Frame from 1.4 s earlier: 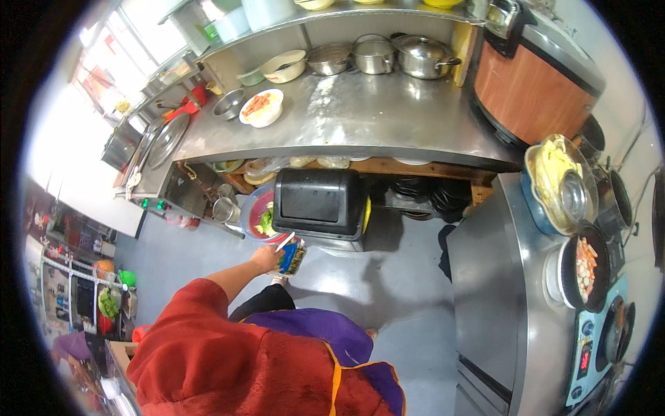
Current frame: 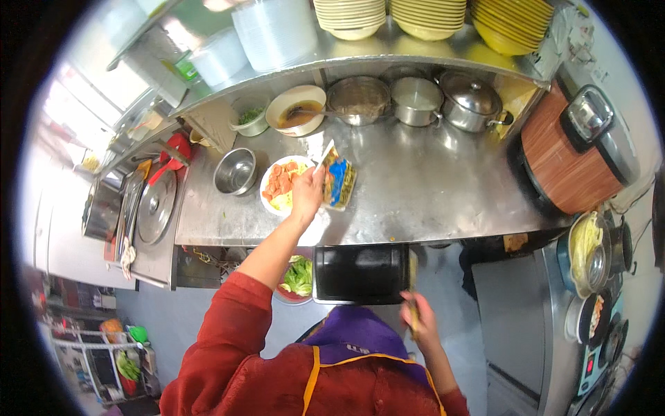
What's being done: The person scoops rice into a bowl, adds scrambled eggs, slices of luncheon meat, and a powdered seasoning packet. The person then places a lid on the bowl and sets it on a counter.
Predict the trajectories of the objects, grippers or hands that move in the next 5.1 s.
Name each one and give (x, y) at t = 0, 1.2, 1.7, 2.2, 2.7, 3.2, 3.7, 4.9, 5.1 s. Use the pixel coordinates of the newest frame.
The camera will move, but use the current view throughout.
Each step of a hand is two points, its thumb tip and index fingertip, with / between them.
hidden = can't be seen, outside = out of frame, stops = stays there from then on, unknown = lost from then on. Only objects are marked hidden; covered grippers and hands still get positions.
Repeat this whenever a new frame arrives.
blue and gold food pouch: (337, 181) (327, 199) (330, 195) (339, 198) (354, 191) (352, 224) (325, 237) (324, 228) (324, 227)
metal kitchen scissors: (414, 302) (310, 191) (308, 178) (386, 162) (380, 154) stops
white bowl of rice, egg and meat: (286, 186) (286, 186) (286, 186) (286, 186) (286, 186) (296, 184) (296, 177) stops
left hand: (323, 168)/(327, 173) (302, 203)/(302, 201) (303, 203)/(303, 203) (349, 309)/(348, 312) (363, 291)/(356, 283) (284, 213)/(278, 209) (308, 234)/(304, 220) (305, 226)/(303, 221) (303, 224)/(304, 221)
right hand: (400, 312)/(405, 294) (323, 186)/(300, 209) (328, 160)/(300, 179) (401, 176)/(398, 160) (333, 175)/(331, 170) (340, 207)/(340, 204) (317, 237)/(305, 209) (317, 225)/(319, 222) (316, 218)/(319, 220)

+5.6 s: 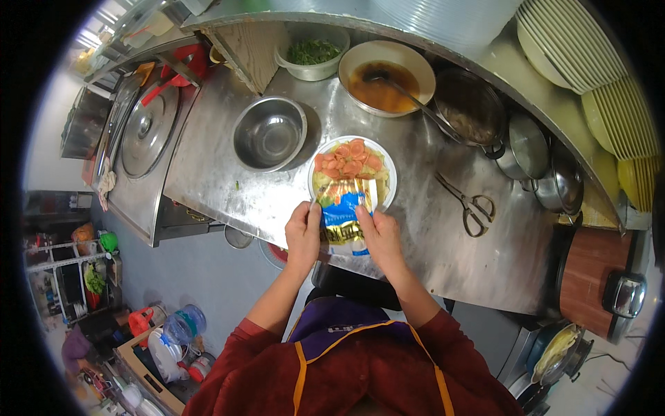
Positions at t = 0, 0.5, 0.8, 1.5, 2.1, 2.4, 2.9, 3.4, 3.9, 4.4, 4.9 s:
blue and gold food pouch: (346, 215) (355, 236) (348, 238) (344, 236) (331, 257) (313, 256) (235, 88) (271, 48) (277, 57) (271, 55) (270, 61)
metal kitchen scissors: (467, 204) (467, 204) (467, 204) (467, 204) (467, 204) (463, 201) (468, 224) (460, 255) (409, 206) (391, 203) (397, 218)
left hand: (317, 210)/(318, 219) (327, 225)/(327, 233) (319, 225)/(321, 232) (314, 219)/(314, 218) (305, 254)/(312, 252) (289, 251)/(289, 247) (213, 99)/(208, 100) (273, 53)/(270, 54) (282, 72)/(271, 67) (285, 68)/(270, 64) (259, 230)/(258, 217)
right hand: (357, 215)/(365, 232) (368, 223)/(376, 241) (362, 224)/(366, 229) (354, 233)/(352, 226) (456, 232)/(456, 213) (481, 227)/(477, 207) (467, 242)/(475, 227) (453, 269)/(463, 257) (415, 239)/(428, 211) (411, 237)/(415, 206) (408, 244)/(413, 220)

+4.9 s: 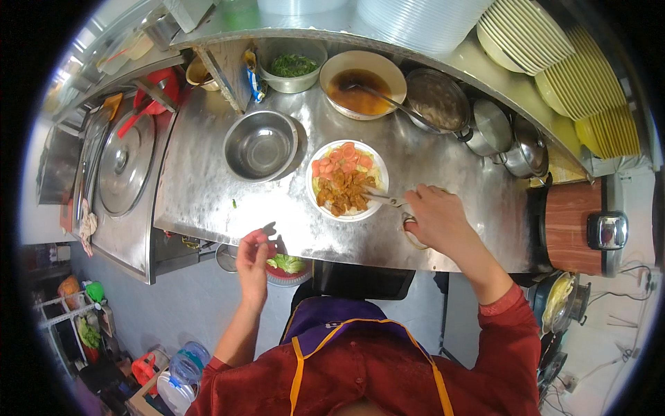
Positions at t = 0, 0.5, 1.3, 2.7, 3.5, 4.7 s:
metal kitchen scissors: (398, 205) (398, 195) (402, 203) (375, 215) (404, 189) (414, 212)
left hand: (265, 243)/(262, 231) (285, 258)/(283, 248) (279, 259)/(280, 250) (291, 255)/(291, 247) (290, 267)/(291, 262) (296, 261)/(297, 254)
right hand: (410, 226)/(410, 204) (413, 211)/(412, 189) (408, 222)/(412, 201) (387, 210)/(381, 188) (421, 204)/(420, 186) (424, 224)/(425, 206)

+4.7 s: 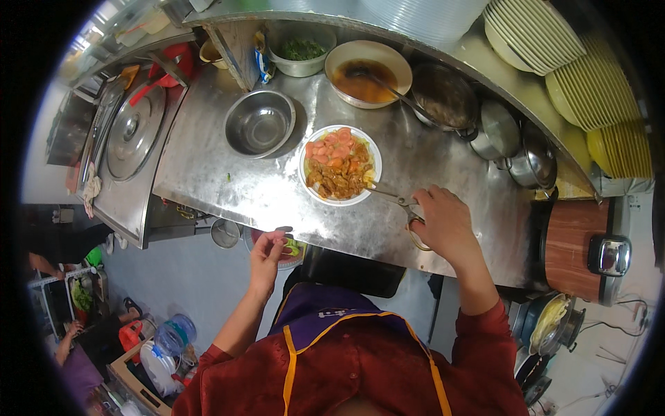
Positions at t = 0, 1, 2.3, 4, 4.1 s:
metal kitchen scissors: (401, 202) (270, 46) (272, 53) (392, 199) (395, 199)
left hand: (282, 241)/(284, 234) (228, 199)/(231, 194) (242, 135)/(237, 139) (245, 217)/(248, 212) (250, 229)/(253, 227)
right hand: (413, 218)/(417, 199) (290, 53)/(294, 46) (293, 48)/(295, 44) (396, 221)/(403, 201) (401, 215)/(409, 198)

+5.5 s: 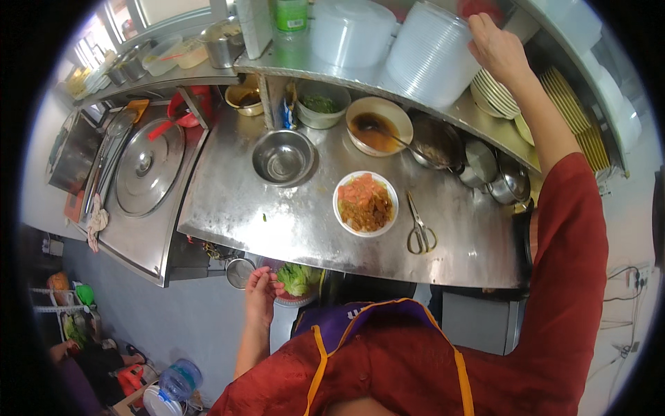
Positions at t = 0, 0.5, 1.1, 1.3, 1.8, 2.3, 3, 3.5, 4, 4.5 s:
blue and gold food pouch: (290, 108) (290, 108) (290, 108) (290, 108) (290, 108) (291, 105) (318, 122) (380, 225) (397, 237) (399, 232)
clear round plastic lid: (449, 17) outside (267, 244) (244, 223) (236, 211) (231, 203) stops
left hand: (264, 273)/(266, 269) (263, 277)/(264, 273) (241, 274)/(238, 264) (219, 248)/(215, 241) (210, 228)/(207, 222) (255, 193)/(243, 177) (268, 172)/(249, 144) (370, 234)/(380, 242) (402, 258)/(412, 264) (408, 256)/(415, 264)
right hand: (472, 36)/(473, 24) (479, 14)/(471, 3) (388, 213)/(383, 208) (365, 170)/(362, 167) (333, 115)/(327, 123) (287, 120)/(301, 124) (339, 137)/(338, 135) (402, 231)/(399, 226) (409, 231)/(408, 230) (407, 227)/(407, 225)

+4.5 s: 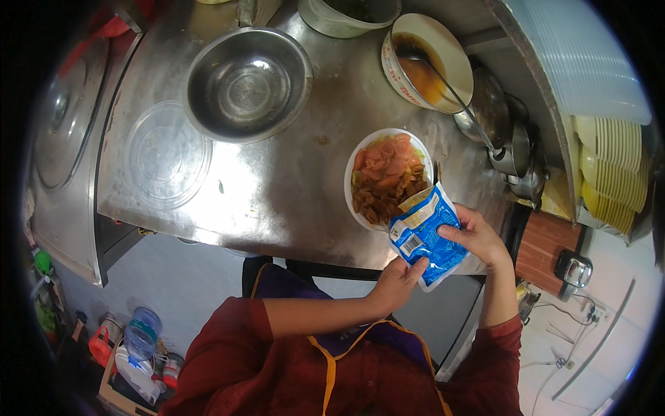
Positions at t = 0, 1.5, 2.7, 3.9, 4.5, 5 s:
blue and gold food pouch: (429, 237) outside outside hidden hidden hidden
white bowl of rice, egg and meat: (389, 179) (389, 179) (389, 179) (164, 340) hidden hidden
clear round plastic lid: (168, 155) (168, 155) (373, 164) (168, 316) hidden hidden
left hand: (427, 260)/(428, 265) (130, 218)/(117, 198) (319, 162)/(316, 140) (116, 317)/(124, 310) unknown
right hand: (440, 230)/(434, 219) outside (423, 186)/(428, 168) (144, 293)/(144, 291) unknown

